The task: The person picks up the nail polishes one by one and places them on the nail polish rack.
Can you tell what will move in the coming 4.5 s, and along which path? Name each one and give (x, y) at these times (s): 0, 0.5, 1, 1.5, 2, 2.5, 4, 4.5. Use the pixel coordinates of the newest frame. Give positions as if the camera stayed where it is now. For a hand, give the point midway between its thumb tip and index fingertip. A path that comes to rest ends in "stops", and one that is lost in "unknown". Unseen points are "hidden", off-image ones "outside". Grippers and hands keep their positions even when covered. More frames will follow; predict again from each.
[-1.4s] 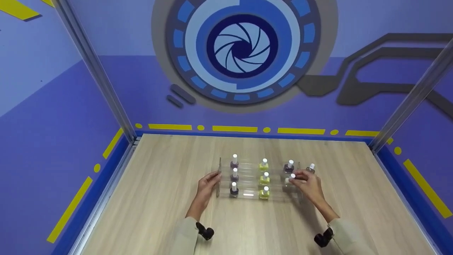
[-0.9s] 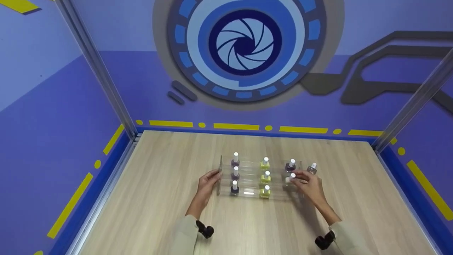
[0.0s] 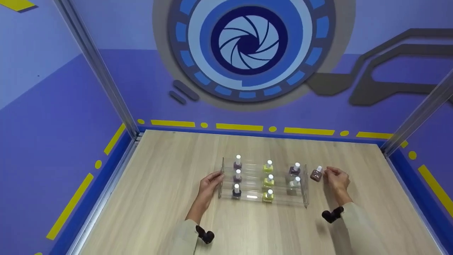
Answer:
brown nail polish bottle: (317, 174) (316, 173) (318, 178) (319, 182) (323, 187) (322, 188) (297, 200) (296, 199)
right hand: (329, 173) (321, 174) (319, 177) (320, 179) (324, 183) (325, 183) (300, 197) (298, 198)

